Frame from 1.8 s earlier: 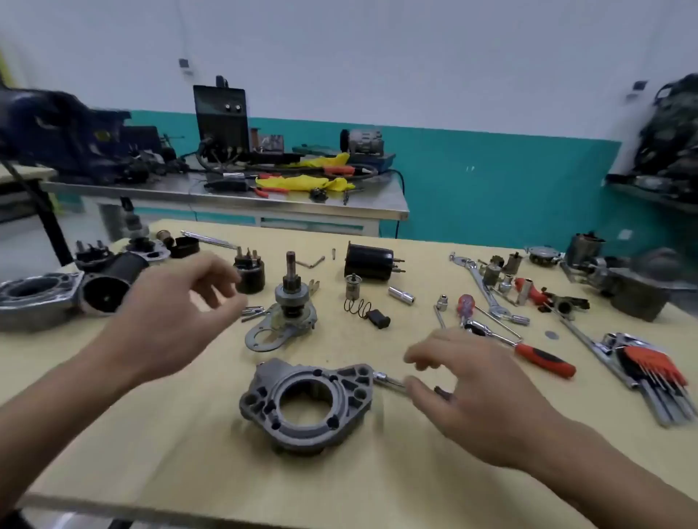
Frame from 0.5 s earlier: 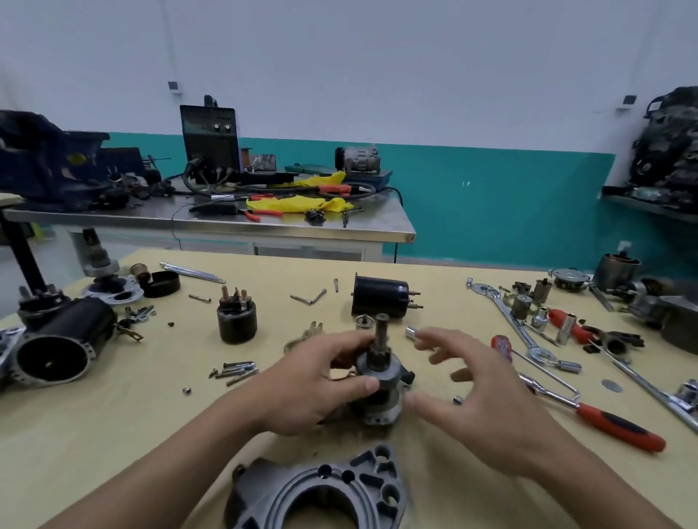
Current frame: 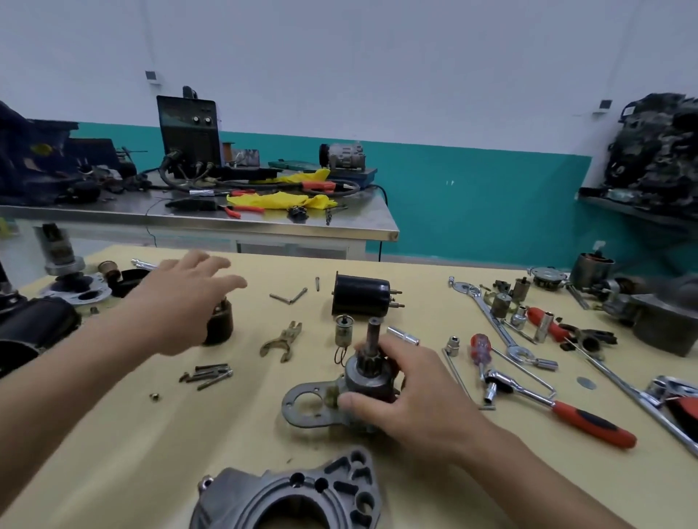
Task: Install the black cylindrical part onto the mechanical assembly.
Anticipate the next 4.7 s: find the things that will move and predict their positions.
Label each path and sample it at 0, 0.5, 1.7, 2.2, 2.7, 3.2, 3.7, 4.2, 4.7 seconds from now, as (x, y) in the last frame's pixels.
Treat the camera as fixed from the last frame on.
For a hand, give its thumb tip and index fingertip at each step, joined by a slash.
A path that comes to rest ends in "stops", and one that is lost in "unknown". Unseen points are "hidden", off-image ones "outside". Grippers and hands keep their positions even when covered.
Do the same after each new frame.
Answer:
metal pinion shaft assembly with mounting plate: (364, 382) (382, 379) (392, 395) (388, 390) (387, 398) (386, 401) (412, 369) (446, 387) (416, 401)
black cylindrical solenoid: (219, 324) (224, 329) (317, 350) (322, 365) (305, 365) (300, 364) (307, 361) (346, 387) (341, 394)
left hand: (195, 315)/(248, 278) (211, 311)/(221, 306) (340, 375)/(328, 326) (343, 393)/(337, 337) (318, 387)/(316, 331) (315, 383)/(311, 328) (324, 376)/(314, 311) (370, 427)/(365, 351) (374, 432)/(358, 360)
right hand: (336, 396)/(348, 364) (361, 367)/(370, 334) (369, 361)/(384, 323) (356, 391)/(375, 356) (371, 366)/(371, 368) (378, 354)/(364, 361) (432, 307)/(406, 330) (492, 301)/(456, 340) (453, 322)/(417, 356)

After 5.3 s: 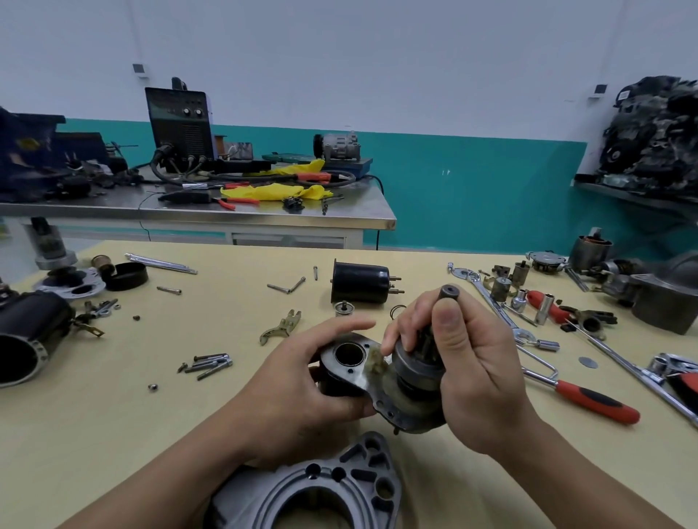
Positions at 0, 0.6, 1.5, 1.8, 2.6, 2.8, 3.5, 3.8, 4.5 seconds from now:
metal pinion shaft assembly with mounting plate: (412, 376) (402, 368) (406, 356) (407, 352) (294, 252) (234, 222) (217, 225) (199, 221) (284, 264)
black cylindrical solenoid: (340, 374) (339, 367) (335, 360) (334, 359) (234, 300) (182, 278) (160, 276) (147, 275) (223, 302)
gray cast metal housing: (311, 494) (311, 494) (311, 494) (311, 494) (311, 494) outside (374, 427) stops
left hand: (377, 407)/(377, 326) (370, 400)/(358, 333) (367, 389)/(362, 331) (371, 391)/(361, 332) (227, 256)/(251, 267) (163, 232)/(187, 247) (143, 227)/(165, 245) (128, 226)/(149, 244) (216, 258)/(234, 273)
right hand: (442, 287)/(411, 324) (432, 279)/(399, 318) (430, 265)/(399, 305) (440, 264)/(403, 300) (298, 401)/(311, 282) outside/(193, 496) (165, 370)/(176, 372) (182, 355)/(196, 361) (254, 358)/(253, 374)

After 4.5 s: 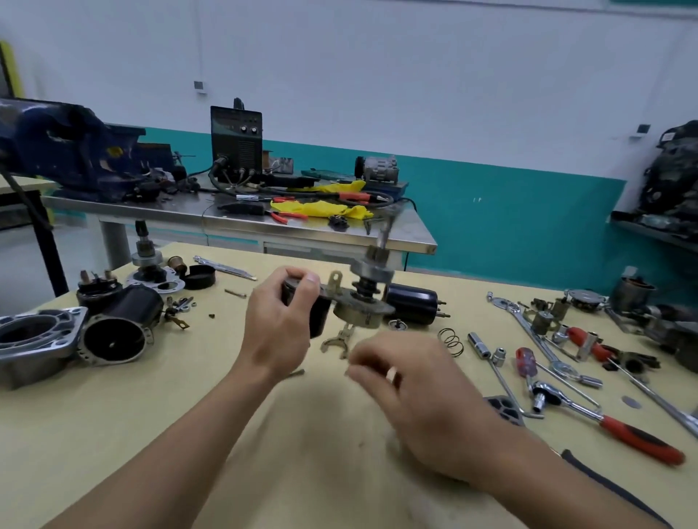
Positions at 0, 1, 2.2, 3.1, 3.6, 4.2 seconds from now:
metal pinion shaft assembly with mounting plate: (366, 284) (452, 323) (464, 323) (465, 324) (461, 325) (459, 325)
black cylindrical solenoid: (314, 311) (378, 364) stops
small short screw: hidden (391, 346) (396, 342) (401, 350) (398, 345) (405, 349)
left hand: (315, 274)/(321, 287) (375, 330)/(383, 330) (380, 332)/(389, 328) stops
right hand: (346, 362)/(345, 375) (393, 341)/(384, 353) (394, 339)/(390, 352) (399, 348)/(398, 369) (397, 339)/(393, 356) (407, 344)/(399, 360)

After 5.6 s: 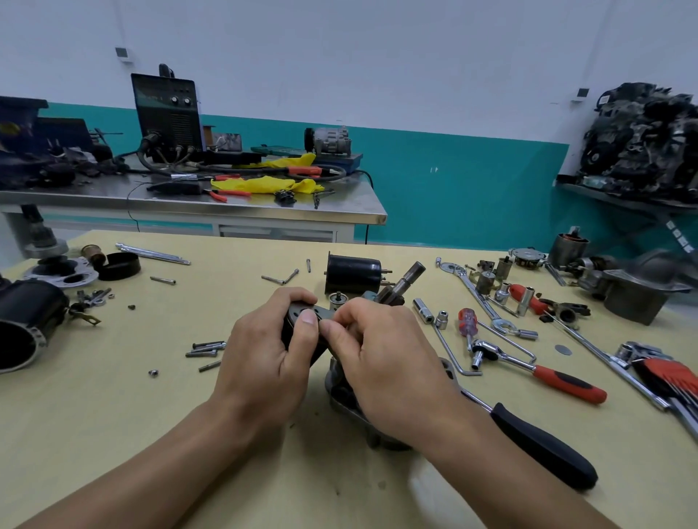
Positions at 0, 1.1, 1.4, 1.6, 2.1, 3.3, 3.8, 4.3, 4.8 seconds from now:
metal pinion shaft assembly with mounting plate: (390, 294) (393, 295) (390, 294) (390, 292) (392, 291) (392, 291) (390, 290) (349, 287) (344, 252)
black cylindrical solenoid: (308, 336) (307, 336) (306, 333) (305, 333) (306, 334) (306, 334) (307, 333) (291, 329) (334, 333)
left hand: (306, 308)/(317, 300) (310, 307)/(319, 307) (306, 305)/(317, 306) (303, 302)/(316, 307) (303, 304)/(317, 303) (307, 304)/(320, 304) (305, 303)/(319, 303) (268, 289)/(296, 294) (316, 292)/(321, 268)
right hand: (321, 316)/(324, 337) (319, 306)/(331, 337) (316, 305)/(324, 334) (314, 302)/(324, 332) (325, 319)/(328, 339) (325, 320)/(322, 335) (324, 320)/(321, 334) (349, 289)/(372, 358) (333, 287)/(304, 288)

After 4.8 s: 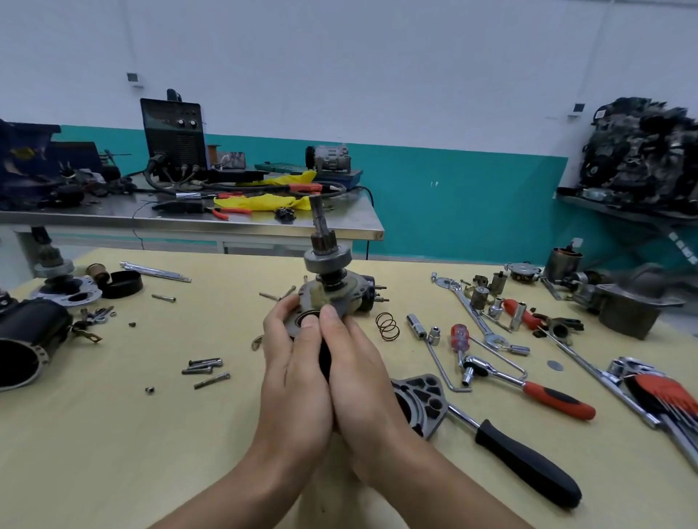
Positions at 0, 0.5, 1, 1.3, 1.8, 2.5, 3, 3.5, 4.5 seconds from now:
metal pinion shaft assembly with mounting plate: (330, 273) (366, 268) (354, 264) (349, 266) (355, 262) (356, 275) stops
black cylindrical solenoid: (321, 351) (365, 342) (363, 347) (357, 356) (362, 356) (357, 356) stops
small short screw: (149, 389) (149, 389) (149, 389) (216, 358) (366, 287) (352, 307) (353, 307) (345, 314) (337, 319)
left hand: (303, 311)/(308, 288) (368, 314)/(373, 269) (162, 383)/(175, 369) (153, 381)/(159, 388) (354, 292)/(360, 278) (344, 314)/(357, 298) (342, 317)/(356, 297) (337, 321)/(339, 306) (327, 319)/(337, 299)
right hand: (320, 306)/(292, 307) (370, 302)/(330, 309) (374, 301)/(336, 313) (368, 311)/(327, 327) (370, 313)/(333, 326) (363, 318)/(335, 326) (365, 319)/(332, 325) (362, 321)/(330, 324) (357, 314)/(332, 326)

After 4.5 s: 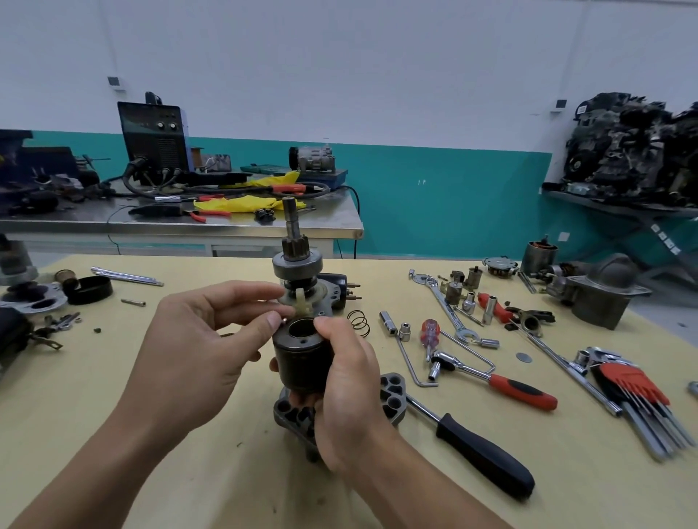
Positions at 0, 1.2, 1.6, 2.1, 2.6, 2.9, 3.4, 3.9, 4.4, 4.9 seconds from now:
metal pinion shaft assembly with mounting plate: (300, 276) (298, 275) (295, 277) (295, 277) (297, 278) (295, 279) (291, 278) (312, 265) (292, 256) (246, 251)
black cylindrical solenoid: (303, 358) (303, 360) (301, 361) (302, 360) (303, 361) (300, 362) (298, 364) (297, 348) (285, 334) (212, 339)
small short screw: (282, 316) (282, 315) (284, 315) (283, 316) (286, 318) (281, 321) (280, 321) (283, 309) (258, 297) (191, 292)
left hand: (278, 318)/(286, 297) (279, 315)/(282, 291) (283, 318)/(274, 290) (283, 319)/(273, 291) (284, 321)/(274, 295) (277, 317)/(282, 289) (277, 323)/(273, 291) (335, 342)/(331, 313) (272, 321)/(291, 307) (181, 315)/(234, 308)
right hand: (306, 311)/(278, 324) (308, 317)/(277, 323) (307, 320)/(276, 326) (309, 318)/(278, 327) (309, 317)/(278, 328) (307, 319)/(276, 328) (306, 323)/(275, 330) (309, 313)/(280, 322) (288, 310)/(259, 301) (234, 336)/(220, 305)

